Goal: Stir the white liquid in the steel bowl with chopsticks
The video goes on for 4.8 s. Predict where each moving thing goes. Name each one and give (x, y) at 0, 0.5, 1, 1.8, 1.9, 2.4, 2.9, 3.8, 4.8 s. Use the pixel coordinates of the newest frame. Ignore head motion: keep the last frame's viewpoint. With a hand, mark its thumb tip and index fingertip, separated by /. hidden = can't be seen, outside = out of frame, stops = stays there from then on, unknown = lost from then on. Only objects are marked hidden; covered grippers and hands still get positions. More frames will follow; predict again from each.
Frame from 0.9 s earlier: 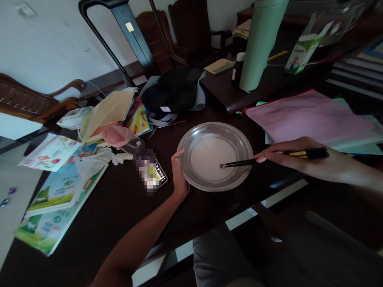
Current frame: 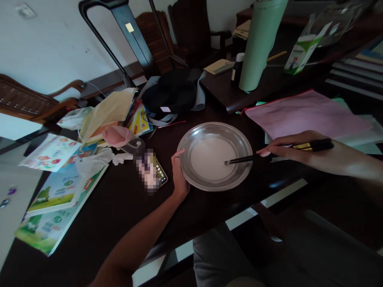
pair of black chopsticks with gold bands: (280, 151) (240, 151) (252, 148) (273, 144) (283, 150) (240, 152) (253, 151) (280, 148) (281, 150)
right hand: (266, 150)/(258, 153) (236, 150)/(229, 152) unknown

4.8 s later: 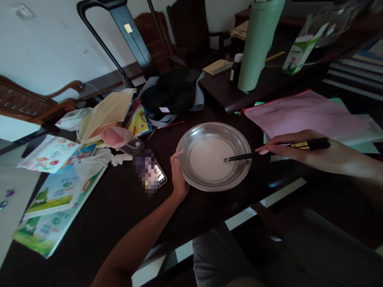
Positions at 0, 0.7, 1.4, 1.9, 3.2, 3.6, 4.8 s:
pair of black chopsticks with gold bands: (279, 150) (255, 142) (239, 154) (282, 150) (249, 159) (259, 146) (279, 151)
right hand: (265, 149)/(257, 152) (247, 142)/(242, 145) (234, 153)/(227, 155) (268, 150)/(261, 155) (242, 159)/(235, 162) (251, 146)/(244, 148) (265, 150)/(259, 154)

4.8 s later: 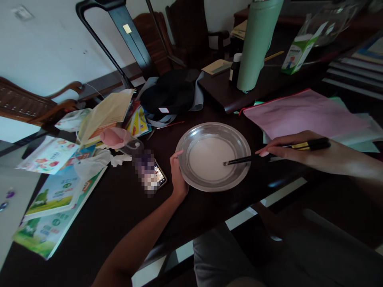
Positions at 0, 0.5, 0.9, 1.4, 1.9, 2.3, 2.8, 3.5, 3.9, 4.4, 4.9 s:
pair of black chopsticks with gold bands: (278, 151) (241, 150) (242, 150) (242, 150) (278, 155) (240, 154) (280, 152) (254, 143) (277, 153) (240, 149) (269, 156)
right hand: (264, 150)/(259, 154) (236, 150)/(228, 151) unknown

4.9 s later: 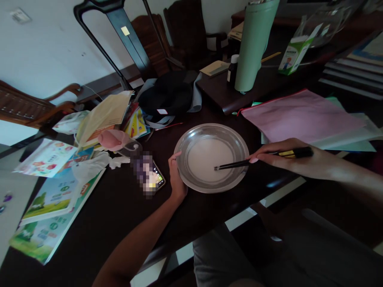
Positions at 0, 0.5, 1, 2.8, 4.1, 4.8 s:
pair of black chopsticks with gold bands: (265, 158) (240, 146) (270, 157) hidden (254, 163) (252, 146)
right hand: (255, 157)/(248, 160) (236, 147)/(229, 149) (260, 157)/(252, 160) unknown

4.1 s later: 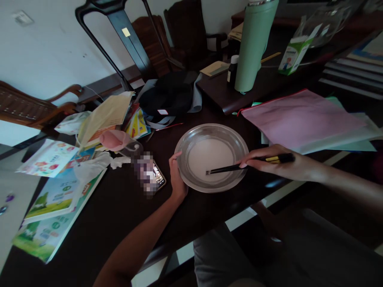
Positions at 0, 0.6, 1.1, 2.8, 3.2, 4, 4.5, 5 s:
pair of black chopsticks with gold bands: (252, 163) (250, 147) (250, 164) (271, 152) (236, 168) (239, 171) (271, 178) (250, 165)
right hand: (246, 164)/(238, 167) (243, 146)/(237, 149) (242, 165)/(235, 167) (259, 148)/(253, 154) (233, 166)/(225, 168) (238, 171)/(230, 172) (263, 167)/(256, 182) (246, 162)/(245, 164)

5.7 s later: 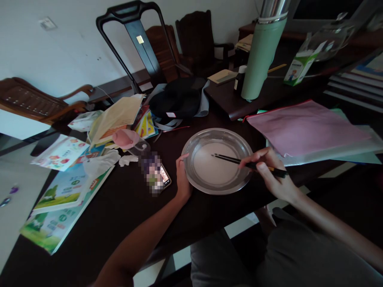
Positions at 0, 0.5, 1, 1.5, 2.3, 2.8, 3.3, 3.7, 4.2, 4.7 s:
pair of black chopsticks with gold bands: (250, 164) (245, 170) (276, 176) (253, 164) (244, 164) (267, 177) (257, 162) (262, 176) (254, 163) (260, 177)
right hand: (256, 164)/(256, 164) (248, 168)/(250, 173) (274, 163)/(269, 175) (253, 162)/(250, 165) (245, 164)/(242, 167) (268, 166)/(262, 178) (257, 160)/(253, 165) (264, 167)/(258, 177) (254, 161)/(251, 166) (260, 169)/(255, 179)

